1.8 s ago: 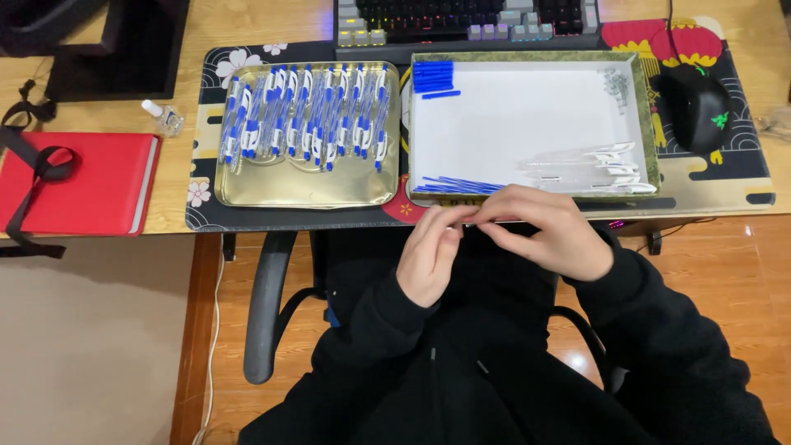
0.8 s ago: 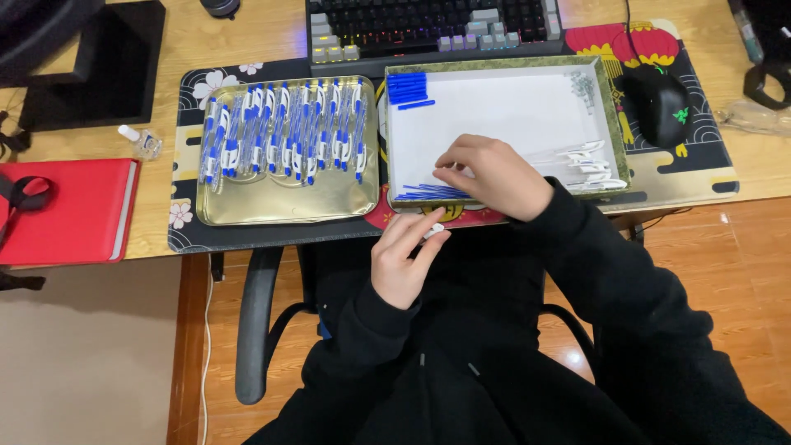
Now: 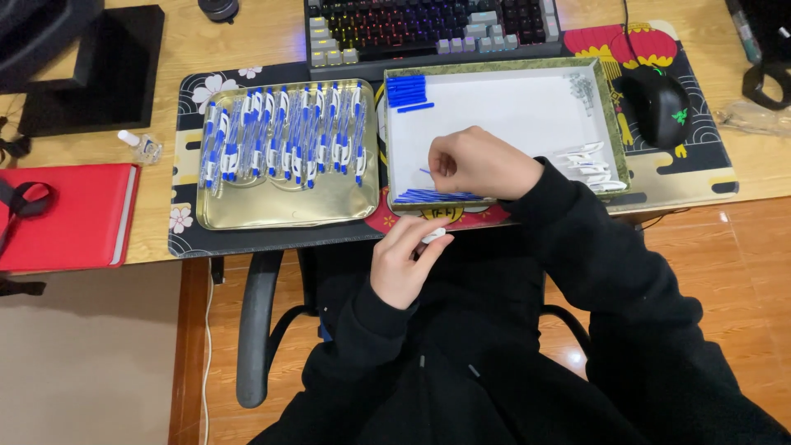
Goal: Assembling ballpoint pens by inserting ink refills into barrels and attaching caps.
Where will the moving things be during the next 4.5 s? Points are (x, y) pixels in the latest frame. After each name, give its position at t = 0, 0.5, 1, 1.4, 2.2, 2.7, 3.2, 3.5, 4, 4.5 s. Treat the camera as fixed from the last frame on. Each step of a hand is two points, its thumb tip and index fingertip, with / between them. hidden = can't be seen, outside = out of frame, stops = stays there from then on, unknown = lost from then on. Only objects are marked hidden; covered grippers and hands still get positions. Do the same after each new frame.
clear pen barrel with white clip: (433, 236) (411, 228) (406, 230) (408, 229) (388, 223) (396, 226) (396, 228) (401, 231) (411, 246) (409, 256)
thin blue ink refill: (430, 172) (460, 171) (433, 207) hidden hidden hidden hidden hidden hidden hidden
blue pen plunger cap: (415, 108) (415, 108) (415, 108) (415, 108) (421, 145) (425, 206) (418, 208) (420, 214) (406, 215) (402, 225)
black computer mouse: (656, 106) (656, 106) (656, 106) (656, 106) (656, 106) (656, 106) (656, 106) (656, 106) (635, 90) (631, 85)
left hand: (449, 236)/(446, 217) (429, 221)/(428, 205) (425, 221)/(420, 204) (427, 225)/(421, 215) (404, 215)/(400, 206) (413, 218)/(408, 208) (413, 220)/(410, 209) (419, 223)/(413, 202) (416, 228)/(408, 202) (411, 230)/(406, 218)
right hand: (432, 176)/(436, 174) (472, 151)/(471, 123) (452, 203)/(439, 173) (434, 112)/(433, 113) (447, 145)/(432, 143) (450, 196)/(437, 197) (432, 199)/(423, 194) (483, 199)/(464, 171) (621, 98)/(648, 63) (620, 88)/(629, 61)

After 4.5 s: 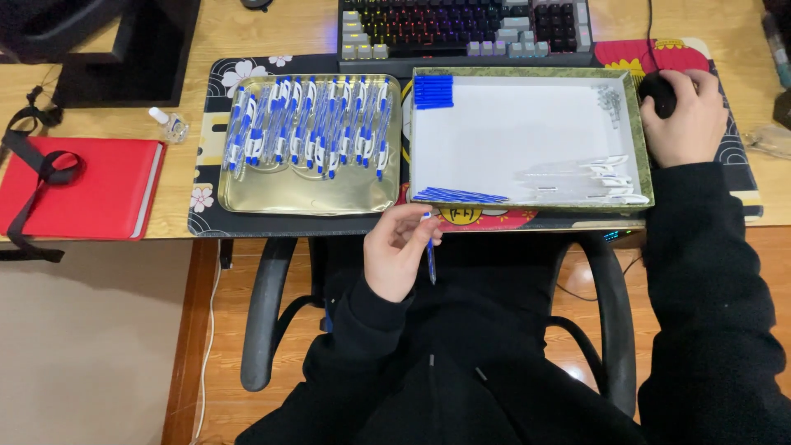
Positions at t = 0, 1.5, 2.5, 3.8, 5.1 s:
clear pen barrel with white clip: (430, 248) (411, 254) (410, 260) (346, 117) hidden
black computer mouse: (662, 99) (676, 104) (675, 104) (674, 102) (681, 119)
left hand: (434, 222)/(429, 211) (396, 207)/(398, 231) (374, 206)/(379, 243) (347, 133)/(340, 105) (415, 210)/(425, 200)
right hand: (651, 100)/(663, 75) (665, 103)/(694, 75) (665, 103)/(692, 78) (665, 101)/(694, 76) (566, 162)/(561, 162)

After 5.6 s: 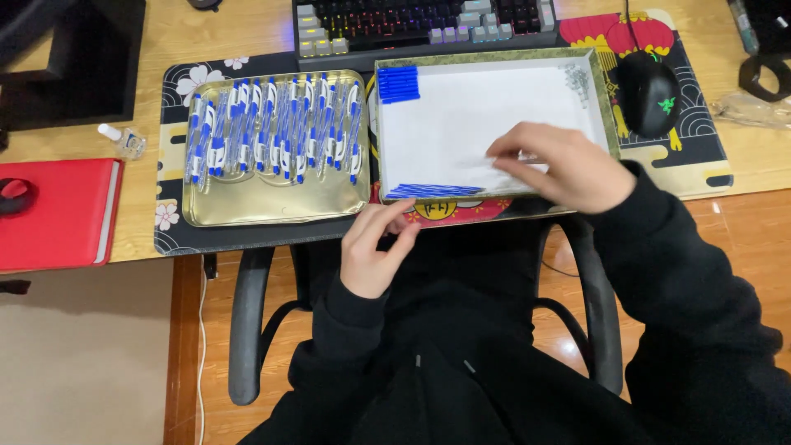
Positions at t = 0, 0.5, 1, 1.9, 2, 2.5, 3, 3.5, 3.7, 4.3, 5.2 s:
clear pen barrel with white clip: (504, 158) (445, 193) (371, 167) (387, 173) (390, 170) (406, 178) (422, 179) (421, 201) (437, 215) (433, 212) (416, 203)
small metal spring: hidden hidden hidden hidden hidden hidden (521, 121) (559, 79) (512, 111) (459, 202) hidden
left hand: (416, 222)/(412, 199) (412, 220)/(419, 206) (383, 211)/(396, 210) (392, 215)/(405, 213) (394, 215)/(407, 213) (413, 218)/(419, 204) (424, 226)/(421, 190) (419, 224)/(427, 210) (424, 226)/(437, 210) (425, 225)/(433, 198) (413, 217)/(414, 191)
right hand: (498, 165)/(489, 155) (510, 97)/(507, 101) (549, 103)/(562, 107) (573, 75)/(581, 83) (565, 75)/(578, 82) (581, 60)/(588, 65) (527, 118)/(540, 128) (567, 67)/(574, 72) (518, 112)/(518, 114) (469, 201)/(457, 200) (433, 190)/(436, 186)

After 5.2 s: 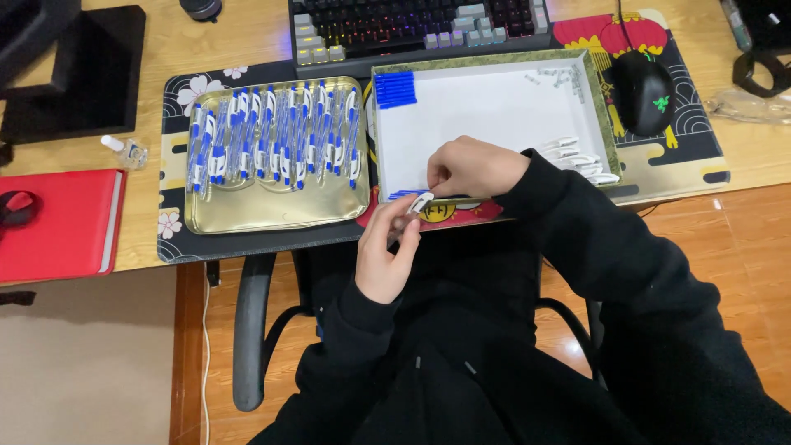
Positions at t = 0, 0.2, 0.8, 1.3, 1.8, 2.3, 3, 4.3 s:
clear pen barrel with white clip: (415, 208) (416, 209) (408, 218) (419, 234) (414, 231) (412, 230) (408, 232) (406, 238)
thin blue ink refill: (433, 193) (437, 190) (448, 150) (471, 172) (460, 187) hidden hidden hidden
blue pen plunger cap: hidden hidden (395, 105) (395, 105) (395, 105) (395, 105) (412, 131) (426, 227)
left hand: (413, 221)/(413, 196) (414, 222)/(413, 197) (419, 222)/(415, 200) (432, 230)/(439, 212) (425, 227)/(432, 209) (424, 226)/(425, 196) (423, 227)/(431, 205) (422, 231)/(424, 222)
right hand: (432, 194)/(435, 190) (432, 191)/(437, 191) (452, 152)/(429, 99) (470, 172)/(498, 123) (469, 182)/(495, 147) (410, 138)/(392, 104) (431, 137)/(425, 133) (432, 226)/(428, 217)

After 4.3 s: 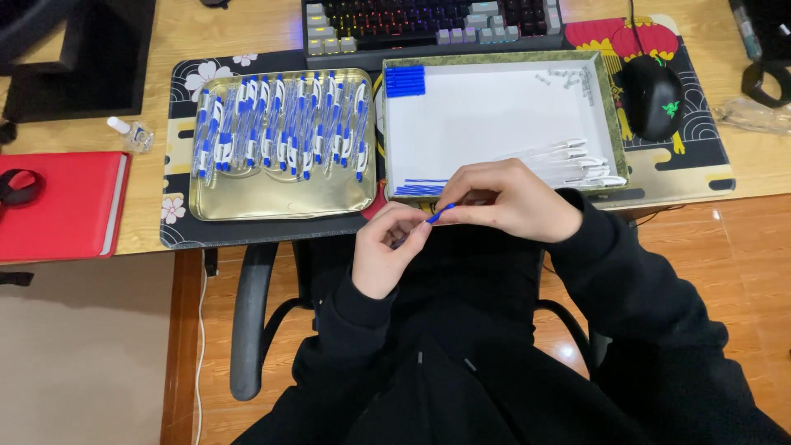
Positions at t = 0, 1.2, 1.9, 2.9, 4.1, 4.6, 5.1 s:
clear pen barrel with white clip: (412, 230) (383, 239) (401, 240) (396, 236) (389, 238) (393, 242) (394, 242)
blue pen plunger cap: (440, 214) (341, 213) (370, 202) (374, 199) (356, 207) (364, 211) (366, 208)
black computer mouse: (651, 96) (646, 82) (648, 88) (641, 84) (640, 85) (636, 88) (633, 88)
left hand: (429, 224)/(431, 215) (337, 200)/(364, 234) (365, 195)/(390, 216) (360, 199)/(394, 218) (351, 198)/(374, 242) (369, 201)/(378, 246) (371, 198)/(378, 244)
right hand: (440, 218)/(436, 209) (636, 84)/(660, 61) (642, 88)/(654, 65) (631, 83)/(656, 52) (632, 84)/(655, 55) (625, 85)/(637, 64) (622, 88)/(631, 64)

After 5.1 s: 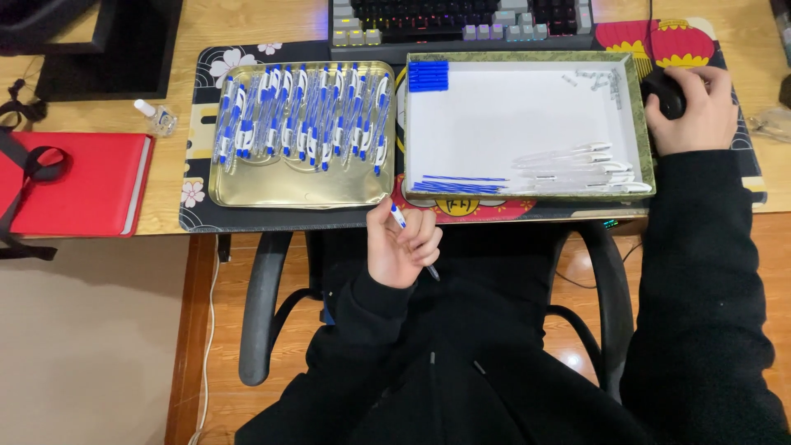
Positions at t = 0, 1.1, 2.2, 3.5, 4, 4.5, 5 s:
clear pen barrel with white clip: (415, 242) (411, 241) (416, 245) (356, 147) (331, 116) hidden hidden
left hand: (394, 198)/(399, 243) (383, 198)/(396, 244) (395, 200)/(401, 247) (369, 167)/(353, 116) (329, 118)/(334, 98) (462, 131)/(459, 127) (538, 167)/(542, 180)
right hand: (655, 97)/(667, 73) (656, 96)/(670, 70) (653, 100)/(670, 65) (658, 97)/(676, 69) (659, 100)/(675, 73) (664, 97)/(687, 69) (669, 98)/(693, 68)

